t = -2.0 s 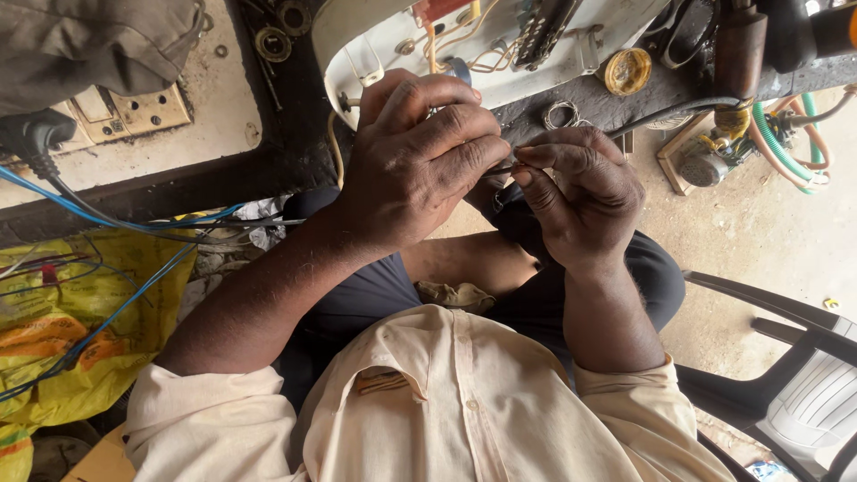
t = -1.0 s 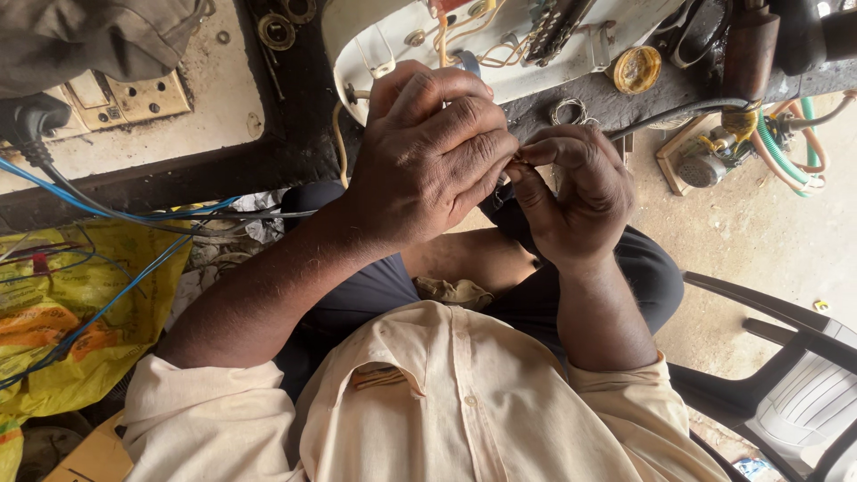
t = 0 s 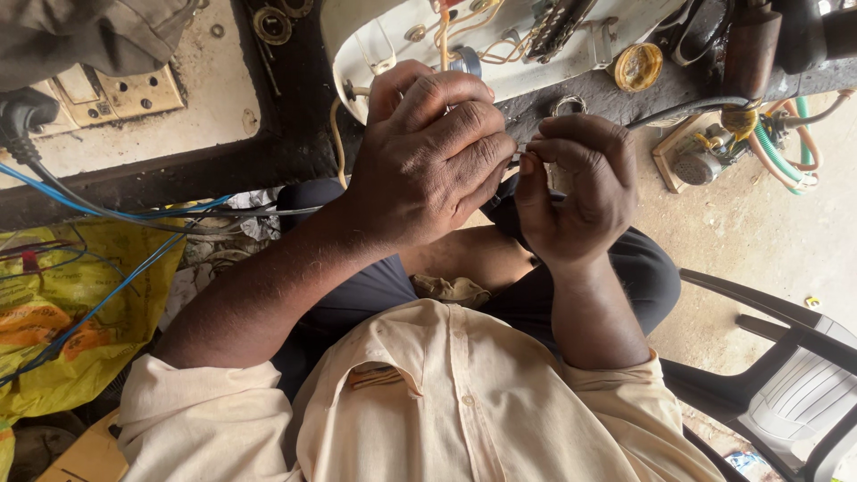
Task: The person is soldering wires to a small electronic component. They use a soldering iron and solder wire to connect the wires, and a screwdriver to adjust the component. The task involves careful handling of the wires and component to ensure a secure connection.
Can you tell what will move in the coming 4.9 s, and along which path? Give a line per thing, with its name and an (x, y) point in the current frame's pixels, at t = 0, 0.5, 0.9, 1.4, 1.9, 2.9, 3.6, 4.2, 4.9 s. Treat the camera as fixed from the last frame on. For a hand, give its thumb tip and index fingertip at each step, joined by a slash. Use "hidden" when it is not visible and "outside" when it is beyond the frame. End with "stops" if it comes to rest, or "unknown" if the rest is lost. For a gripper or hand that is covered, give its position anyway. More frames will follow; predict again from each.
bundle of thin wires with white capacitor: (520, 151) (517, 147) (518, 137) (515, 120) (515, 119) (516, 120) (515, 120) (510, 127) (508, 129)
left hand: (500, 165)/(501, 144) (500, 155)/(494, 147) (499, 147)/(499, 132) (497, 138)/(500, 119) (499, 136)/(500, 115) (498, 138)/(501, 118) (498, 139)/(498, 119) (493, 142)/(493, 130) (486, 145)/(493, 130)
right hand: (525, 149)/(538, 144) (537, 166)/(560, 132) (516, 190)/(547, 140) (496, 162)/(535, 115) (505, 157)/(529, 117) (514, 163)/(524, 126) (509, 154)/(529, 116) (542, 168)/(547, 137) (534, 145)/(518, 132)

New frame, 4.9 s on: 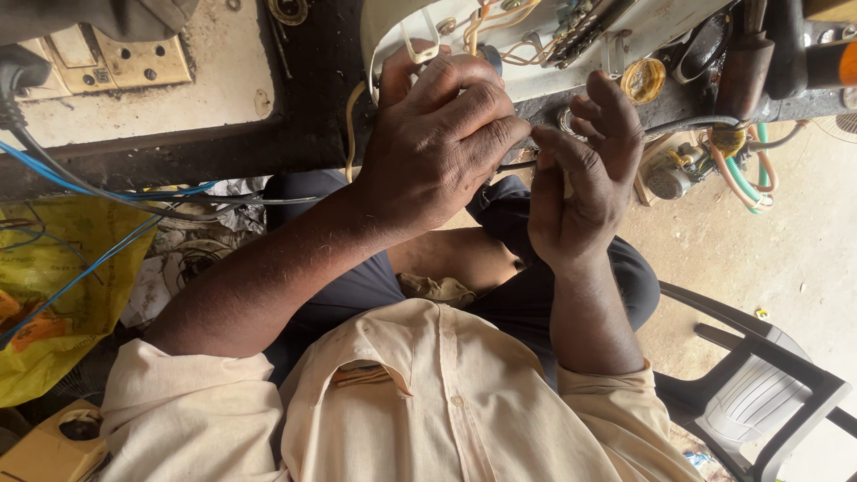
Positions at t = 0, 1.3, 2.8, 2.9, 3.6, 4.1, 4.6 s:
bundle of thin wires with white capacitor: (530, 129) (527, 126) (499, 114) (499, 114) (499, 107) (508, 118) (513, 103)
left hand: (508, 143)/(516, 128) (506, 137)/(517, 120) (461, 169)/(458, 128) (465, 159)/(459, 117) (477, 124)/(491, 112) (479, 132)/(487, 121) (497, 120)/(480, 114)
right hand: (551, 146)/(538, 132) (561, 183)/(573, 144) (562, 246)/(573, 214) (556, 249)/(567, 216) (535, 254)/(546, 219) stops

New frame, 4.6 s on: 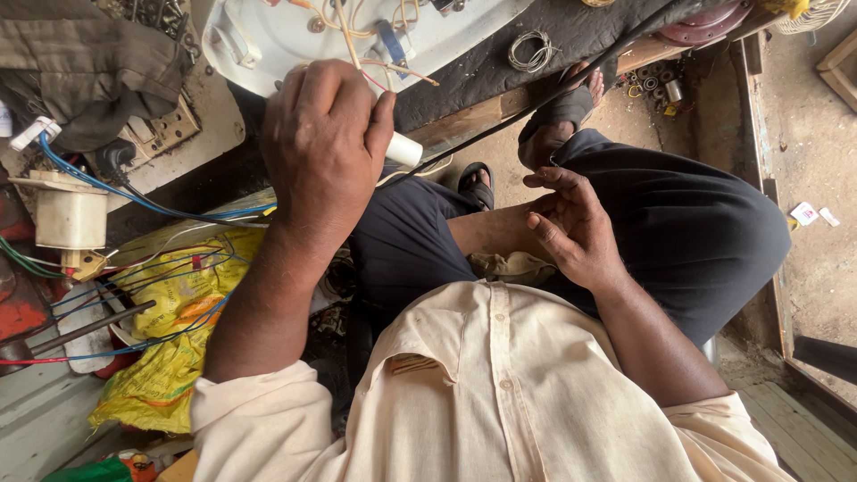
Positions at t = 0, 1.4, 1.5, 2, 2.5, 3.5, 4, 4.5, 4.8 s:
small round tin of yellow flux: (597, 1) (597, 1) (597, 1) (597, 1) (597, 1) (597, 1) (597, 1) (597, 1) (583, 51)
bundle of thin wires with white capacitor: (384, 83) (392, 86) (395, 85) (394, 77) (399, 72) (418, 92) (388, 107) stops
left hand: (389, 102)/(367, 103) (388, 81)/(385, 65) (387, 83)/(384, 67) (384, 83)/(381, 69) (391, 89)/(382, 72) (405, 84)/(399, 68) (440, 157)/(433, 126) (617, 38)/outside outside
right hand: (532, 218)/(542, 174) (467, 89)/(440, 72) (459, 88)/(430, 72) (445, 87)/(417, 75) (437, 88)/(406, 56) (652, 8)/outside unknown

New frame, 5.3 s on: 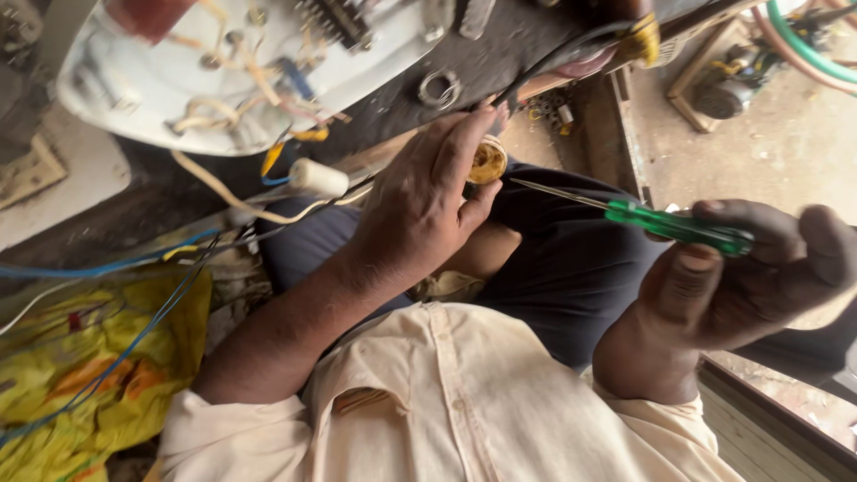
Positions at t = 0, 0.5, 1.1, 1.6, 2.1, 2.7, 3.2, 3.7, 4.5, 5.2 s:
small round tin of yellow flux: (485, 161) (466, 220) (458, 238) (453, 247) (450, 248) (445, 248) (447, 249) (445, 249) (449, 241) (478, 130)
green-handled screwdriver: (632, 217) (557, 273) (529, 293) (538, 270) (534, 255) (550, 289) (537, 291) (527, 285) (545, 253) (665, 241)
left hand: (498, 180)/(488, 106) (472, 243)/(459, 197) (452, 264)/(450, 240) (456, 272)/(440, 250) (458, 269)/(438, 245) (459, 269)/(437, 250) (463, 269)/(443, 255) (465, 267)/(443, 253) (472, 253)/(453, 223) unknown
right hand: (705, 247)/(820, 226) (562, 294)/(648, 255) (523, 304)/(563, 272) (539, 280)/(580, 240) (537, 254)/(575, 241) (559, 299)/(609, 275) (532, 301)/(570, 275) (528, 290)/(573, 273) (569, 248)/(586, 241) (702, 247)/(717, 241)

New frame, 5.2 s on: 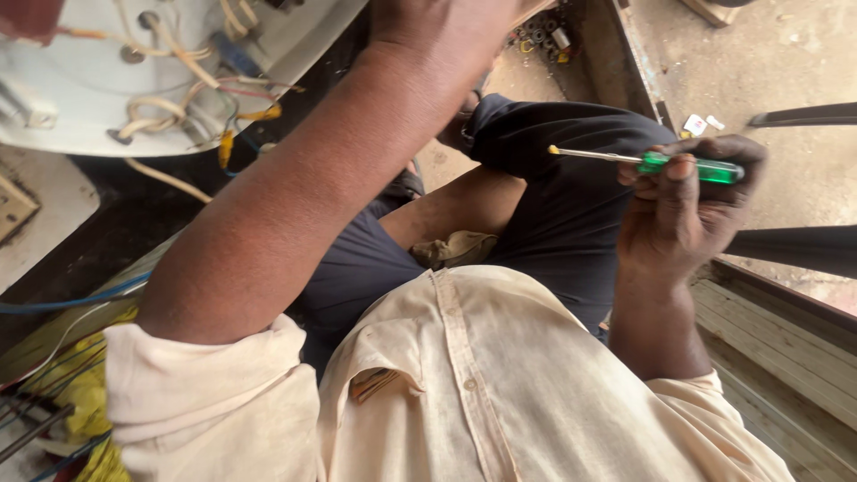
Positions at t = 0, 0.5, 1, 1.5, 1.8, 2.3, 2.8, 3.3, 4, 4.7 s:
small round tin of yellow flux: (417, 88) outside stops
green-handled screwdriver: (651, 163) (601, 161) (460, 152) (454, 157) (455, 158) (452, 156) (448, 68) hidden hidden hidden
right hand: (691, 161)/(709, 150) (645, 154)/(640, 140) (516, 214)/(533, 175) (475, 241)/(484, 211) (473, 239)/(483, 215) (471, 233)/(480, 213) (507, 229)/(515, 218) (534, 220)/(542, 213) (475, 227)/(488, 224) (429, 222)/(436, 209)

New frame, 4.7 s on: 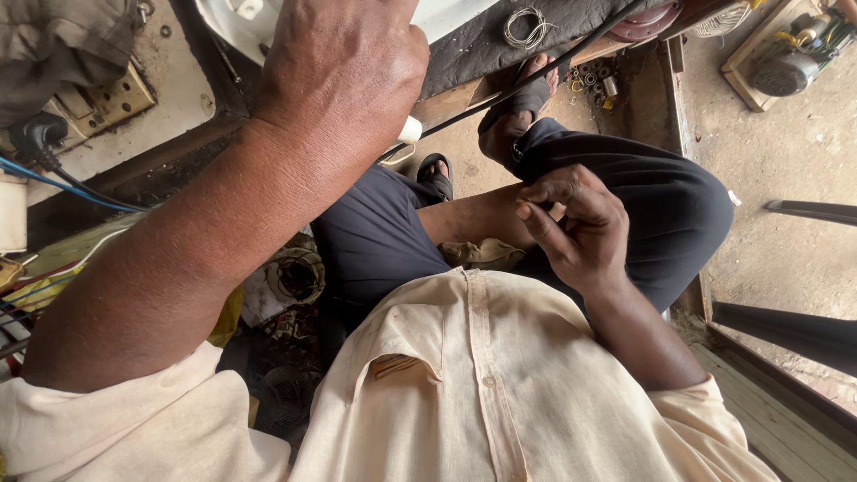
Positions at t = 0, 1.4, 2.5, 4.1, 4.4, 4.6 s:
left hand: (376, 62)/(370, 64) (389, 59)/(391, 41) (385, 57)/(385, 40) (586, 14)/outside unknown
right hand: (518, 209)/(528, 198) (425, 70)/(436, 56) (441, 68)/(438, 56) (581, 178)/(602, 154) (593, 175)/(620, 139) (616, 173)/(649, 117)

